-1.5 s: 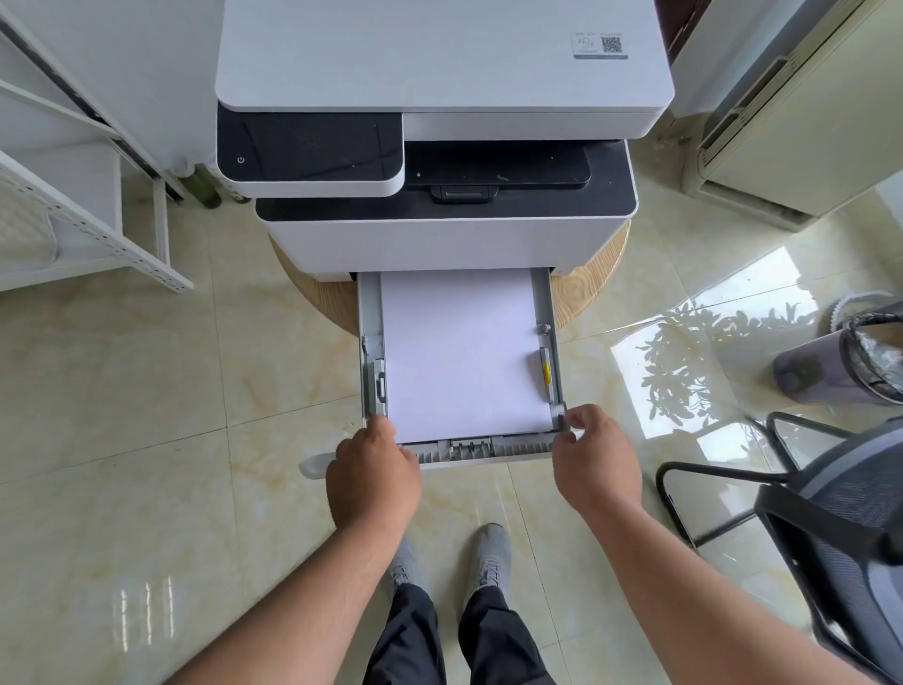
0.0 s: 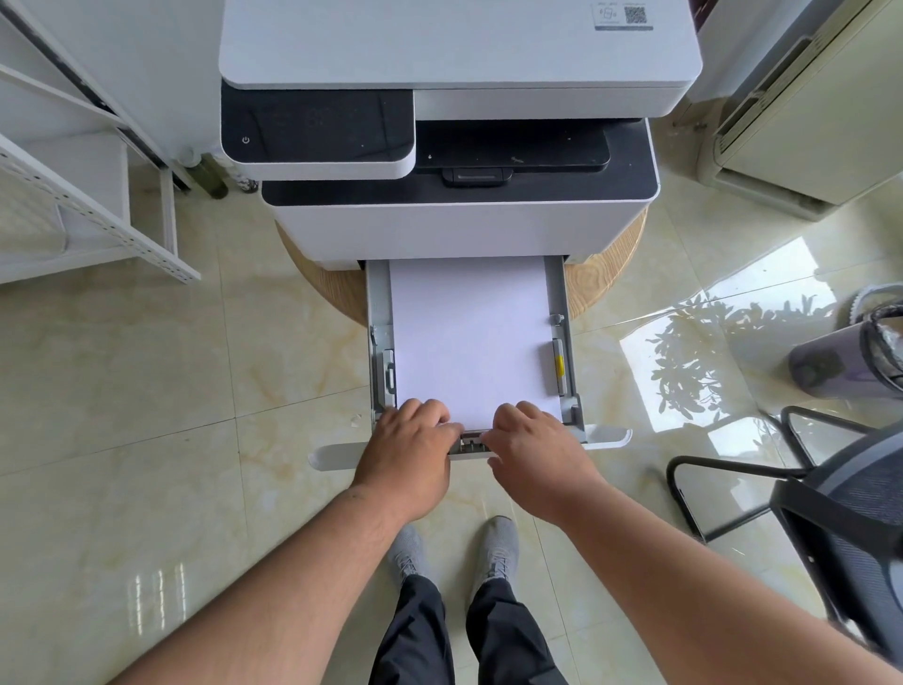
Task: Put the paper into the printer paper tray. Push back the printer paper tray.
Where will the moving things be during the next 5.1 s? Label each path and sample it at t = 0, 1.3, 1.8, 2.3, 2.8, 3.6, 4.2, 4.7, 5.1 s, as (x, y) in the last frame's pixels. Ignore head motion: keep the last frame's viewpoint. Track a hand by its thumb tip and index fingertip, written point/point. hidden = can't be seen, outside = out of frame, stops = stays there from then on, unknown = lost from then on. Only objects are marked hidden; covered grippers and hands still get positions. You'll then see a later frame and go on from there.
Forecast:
left hand: (431, 448)/(457, 435) (381, 373)/(382, 385) (385, 371)/(387, 383) (405, 377)/(379, 358) (365, 467)/(359, 436) (349, 471)/(340, 478) (344, 459)/(339, 458) (342, 460)/(338, 456) (344, 452)/(338, 453)
right hand: (501, 463)/(501, 461) (570, 365)/(568, 384) (571, 367)/(572, 385) (562, 364)/(565, 375) (589, 447)/(599, 405) (621, 446)/(605, 452) (617, 428)/(611, 441) (615, 429)/(608, 440) (609, 423)/(613, 443)

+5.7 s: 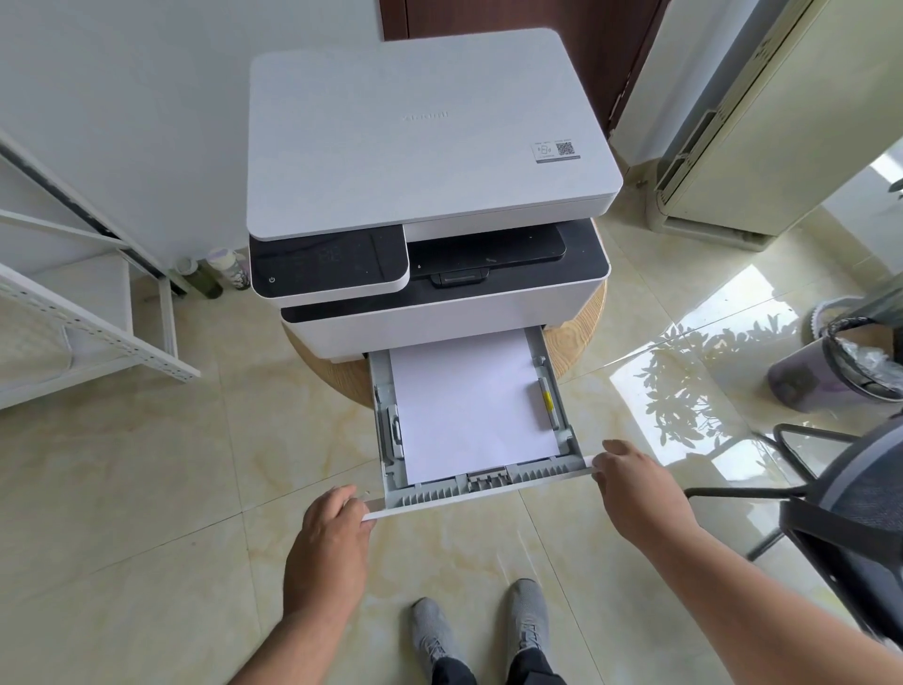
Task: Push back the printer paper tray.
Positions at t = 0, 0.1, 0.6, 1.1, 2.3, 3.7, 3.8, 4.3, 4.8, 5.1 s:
printer paper tray: (471, 421) (471, 417) (466, 403) (465, 401) (465, 382) (461, 368) (461, 367) (460, 361) (459, 354) (459, 353)
stack of white paper: (471, 405) (471, 400) (464, 389) (466, 388) (466, 371) (462, 356) (462, 354) (460, 350) (460, 343) (459, 340)
left hand: (367, 534)/(363, 539) (365, 525)/(361, 528) (361, 491)/(356, 491) (371, 482)/(310, 454) (369, 447)/(314, 415) (367, 411)/(311, 380) (367, 410)/(311, 378) (365, 397)/(309, 365) (366, 383)/(315, 357) (364, 378)/(318, 361)
right hand: (610, 473)/(620, 493) (609, 464)/(620, 485) (584, 445)/(595, 438) (582, 443)/(602, 406) (576, 404)/(595, 368) (565, 376)/(590, 331) (565, 376)/(589, 330) (560, 363)/(583, 321) (555, 351)/(578, 308) (555, 343)/(578, 309)

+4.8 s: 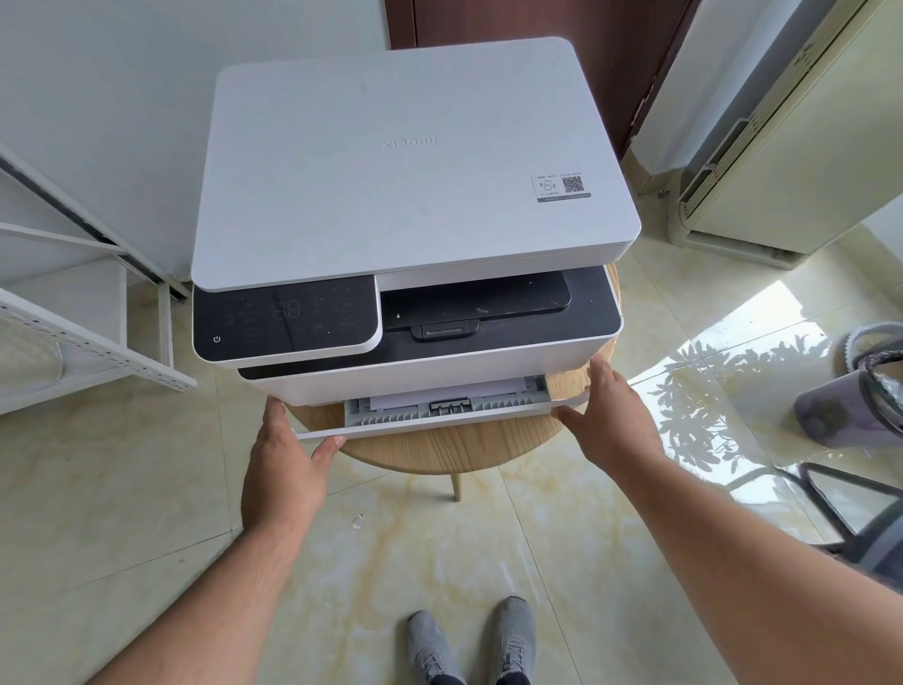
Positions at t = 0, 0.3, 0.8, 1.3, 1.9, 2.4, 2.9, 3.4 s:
left hand: (340, 435)/(285, 405) (338, 429)/(288, 409) (339, 428)/(289, 405) (340, 431)/(288, 399) (340, 424)/(288, 397) (339, 422)/(288, 397) (340, 413)/(287, 400) (339, 407)/(285, 396)
right hand: (555, 407)/(583, 358) (556, 399)/(583, 358) (553, 400)/(582, 355) (555, 401)/(580, 349) (555, 398)/(582, 354) (555, 394)/(581, 351) (552, 385)/(581, 356) (551, 380)/(581, 356)

